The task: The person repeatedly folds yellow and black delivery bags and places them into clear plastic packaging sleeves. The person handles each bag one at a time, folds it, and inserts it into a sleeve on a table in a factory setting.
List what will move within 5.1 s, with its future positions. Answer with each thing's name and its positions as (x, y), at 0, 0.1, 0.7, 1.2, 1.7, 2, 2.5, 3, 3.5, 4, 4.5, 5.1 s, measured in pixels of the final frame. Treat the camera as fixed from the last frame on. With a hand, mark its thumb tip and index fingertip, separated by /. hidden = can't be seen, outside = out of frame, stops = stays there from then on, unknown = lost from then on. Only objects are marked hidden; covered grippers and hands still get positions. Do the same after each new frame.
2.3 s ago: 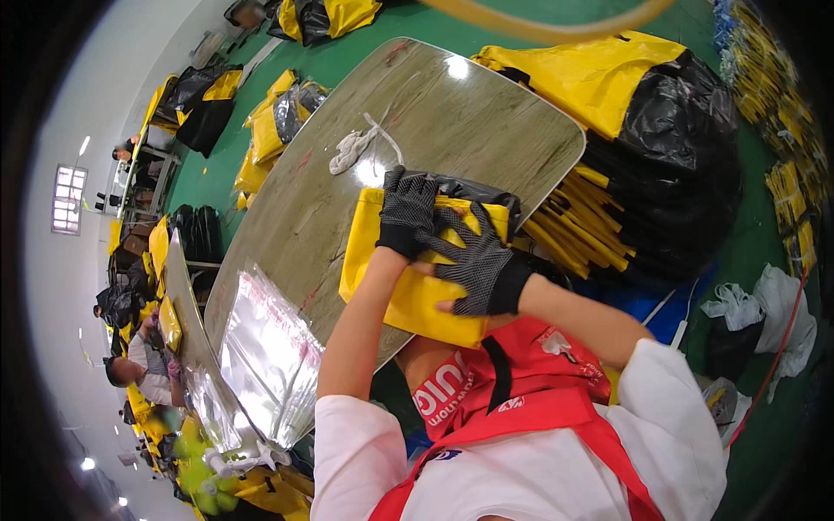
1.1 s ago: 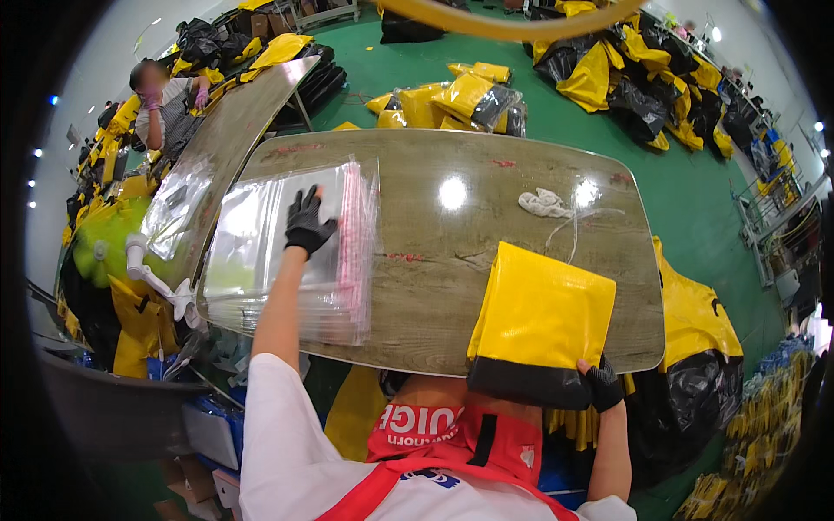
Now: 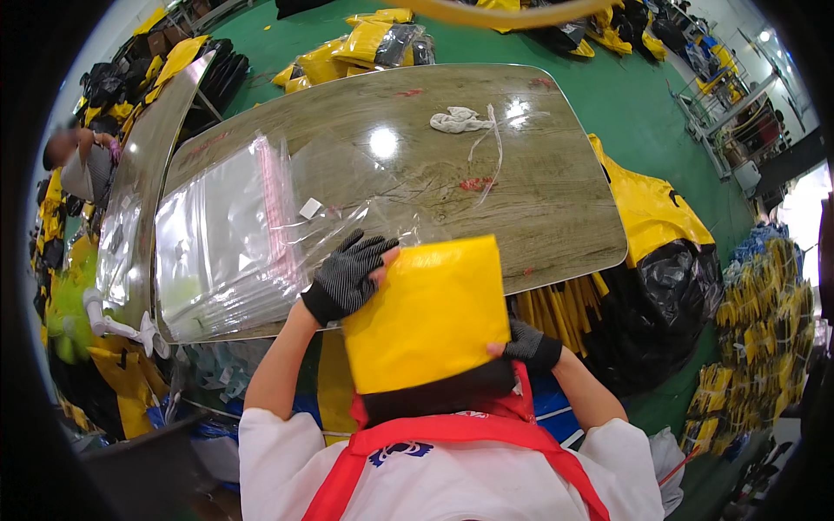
yellow and black delivery bag: (427, 326) (411, 346) (432, 341) (419, 346) (427, 354) (431, 360) (433, 357) (451, 353) (447, 285) (434, 249) (531, 174) (517, 255)
clear plastic sleeve: (358, 215) (363, 221) (417, 199) (433, 207) (421, 229) (418, 254) (433, 302) (448, 315) (418, 261) (411, 241) (517, 159) (519, 244)
left hand: (387, 273)/(396, 248) (383, 297)/(393, 266) (380, 315)/(384, 277) (340, 288)/(344, 273) (370, 359)/(369, 348) (377, 368)/(372, 346) (380, 360)/(380, 343) (382, 359)/(384, 340) (406, 360)/(406, 345) (512, 318)/(531, 267) (523, 376)/(542, 359) (392, 267)/(377, 195)
right hand: (497, 327)/(493, 307) (491, 295)/(487, 289) (493, 286)/(486, 283) (490, 322)/(483, 314) (505, 332)/(492, 334) (484, 354)/(478, 334) (490, 342)/(486, 340) (490, 344)/(479, 326) (505, 357)/(517, 289) (508, 288)/(510, 266) (597, 219)/(599, 196) (588, 223)/(572, 212)

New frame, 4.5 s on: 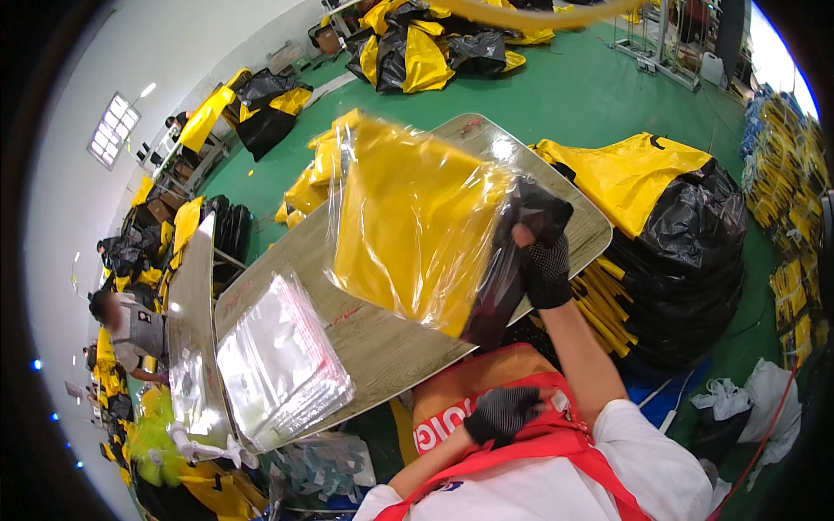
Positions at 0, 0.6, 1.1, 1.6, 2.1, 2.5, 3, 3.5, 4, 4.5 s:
yellow and black delivery bag: (437, 232) (433, 296) (417, 305) (470, 371) (482, 374) (472, 377) (463, 383) (418, 386) (345, 154) (345, 154)
clear plastic sleeve: (420, 228) (430, 288) (416, 306) (463, 356) (472, 359) (467, 366) (460, 376) (420, 379) (346, 153) (346, 153)
yellow and black delivery bag: (658, 189) (658, 189) (658, 189) (658, 189) (658, 189) (658, 189) (658, 189) (653, 192) (657, 222) (552, 274)
left hand: (531, 391)/(543, 369) (355, 340)/(346, 296) (279, 354)/(291, 332) (324, 299)/(348, 296) (353, 300)/(365, 293) (330, 308)/(345, 308) (339, 383)/(356, 370) (350, 343)/(349, 328) (409, 194)/(450, 210) (404, 204)/(396, 189)
right hand: (517, 233)/(519, 210) (509, 240)/(498, 238) (482, 233)/(474, 227) (455, 229)/(457, 229) (365, 261)/(366, 257) (466, 222)/(471, 231) (517, 306)/(507, 294) (600, 203)/(618, 186) (615, 294)/(611, 268) (485, 395)/(476, 375)

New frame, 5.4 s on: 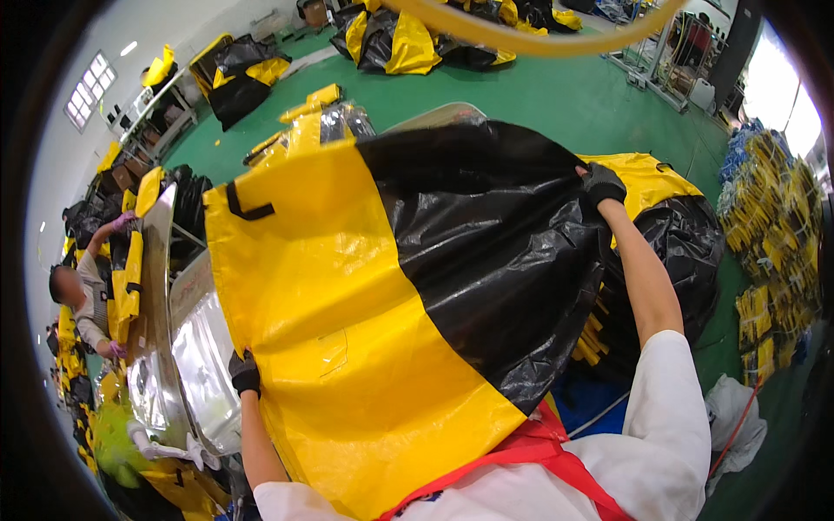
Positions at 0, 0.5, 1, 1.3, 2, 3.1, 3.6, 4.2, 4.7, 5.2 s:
yellow and black delivery bag: (397, 300) (407, 290) (418, 361) (418, 354) (433, 348) (427, 334) (423, 324) (436, 309) stops
left hand: (244, 347)/(243, 347) (379, 332)/(371, 299) (379, 316)/(371, 272) (262, 375)/(247, 347) (371, 391)/(358, 352) (285, 447)/(278, 425) (260, 403)/(257, 407) (343, 359)/(326, 324) (486, 294)/(479, 252) (498, 285)/(475, 243)
right hand: (573, 165)/(583, 162) (428, 146)/(422, 109) (548, 371)/(534, 351) (520, 361)/(500, 352) (525, 299)/(519, 254) (470, 265)/(484, 265) (464, 262)/(480, 257) (545, 245)/(552, 220) (539, 237)/(548, 228) (548, 260)/(552, 251)

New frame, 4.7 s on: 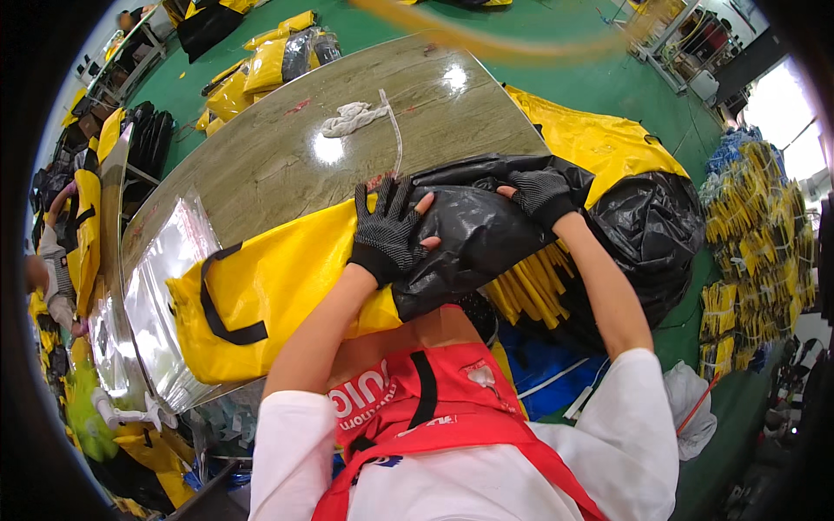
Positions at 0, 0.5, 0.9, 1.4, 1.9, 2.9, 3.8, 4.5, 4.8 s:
yellow and black delivery bag: (378, 260) (384, 259) (328, 288) (314, 301) (337, 280) (380, 266) (399, 237) (438, 289) (346, 370)
clear plastic sleeve: hidden hidden hidden hidden hidden hidden (187, 308) (299, 278) (278, 263)
left hand: (442, 247)/(439, 198) (457, 238)/(435, 187) (362, 243)/(367, 216) (221, 372)/(220, 361) (262, 295)/(257, 266) (383, 197)/(394, 170) (207, 278)/(187, 263) (301, 281)/(304, 258) (317, 329)/(322, 300)
right hand: (511, 190)/(521, 181) (517, 217)/(523, 207) (420, 279)/(403, 252) (313, 306)/(305, 265) (303, 307)/(290, 285) (432, 278)/(427, 247) (460, 249)/(448, 230) (498, 278)/(482, 256) (429, 317)/(424, 301)

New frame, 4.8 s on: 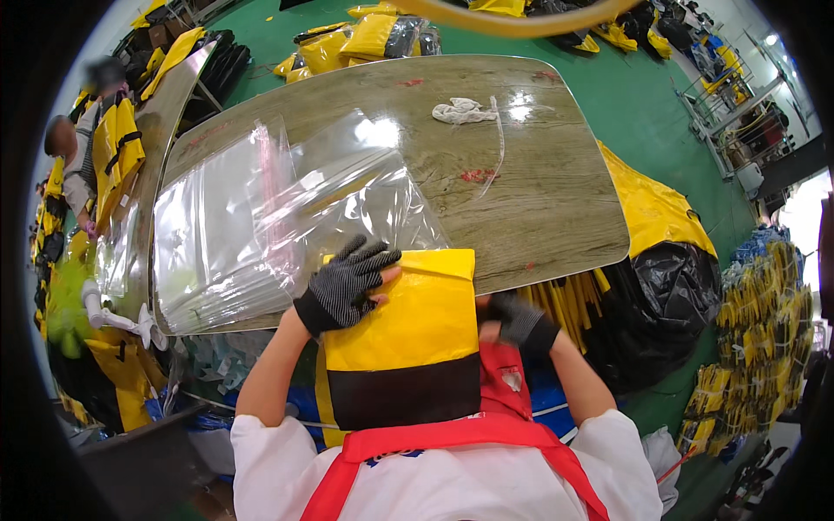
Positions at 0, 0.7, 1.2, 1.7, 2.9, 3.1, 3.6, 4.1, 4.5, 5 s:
clear plastic sleeve: (365, 215) (350, 214) (345, 216) (359, 209) (371, 207) (369, 206) (376, 202) (369, 202) (373, 208) (379, 206)
left hand: (384, 290)/(399, 264) (373, 301)/(392, 282) (370, 309)/(391, 292) (368, 308)/(366, 271) (374, 302)/(366, 259) (372, 299)/(363, 254) (369, 299)/(362, 259) (375, 299)/(364, 259) stops
right hand: (488, 309)/(483, 294) (417, 223)/(427, 227) (398, 191)/(415, 203) (439, 226)/(444, 235) (460, 233)/(456, 235) (456, 216)/(450, 218) (454, 212)/(454, 218) (439, 215)/(435, 223) (454, 226)/(453, 226) (467, 233)/(466, 241)

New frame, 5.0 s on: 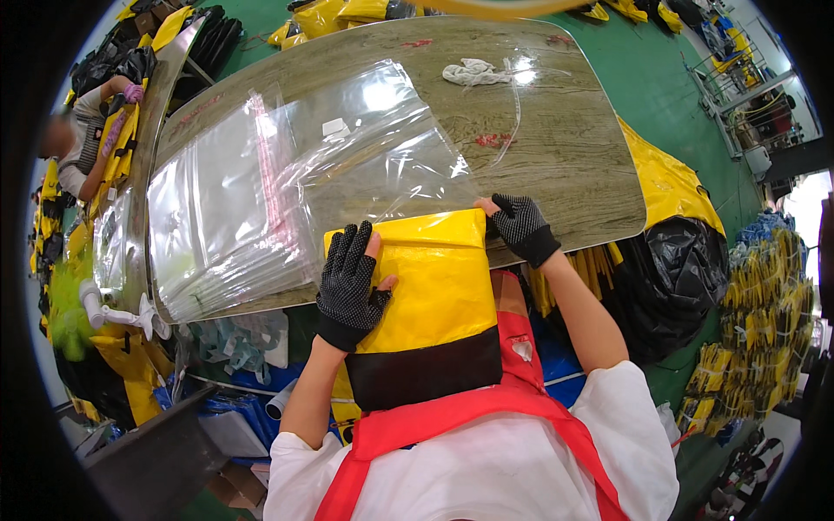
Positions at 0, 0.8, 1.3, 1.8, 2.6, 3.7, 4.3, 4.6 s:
yellow and black delivery bag: (420, 309) (415, 306) (417, 313) (434, 316) (456, 314) (429, 217) (485, 168) (515, 197)
clear plastic sleeve: (388, 173) (398, 158) (413, 187) (435, 251) (457, 270) (426, 201) (484, 156) (515, 187)
left hand: (389, 274)/(377, 232) (380, 281)/(381, 254) (349, 306)/(344, 275) (348, 328)/(365, 294) (411, 374)/(399, 338) (413, 341)/(405, 315) (400, 235)/(368, 155) (390, 219)/(381, 130)
right hand: (484, 201)/(482, 210) (496, 249)/(494, 238) (481, 319)/(485, 282) (500, 375)/(489, 346) (512, 354)/(512, 309) (529, 367)/(557, 281) (665, 263)/(698, 184) (605, 183)/(589, 173)

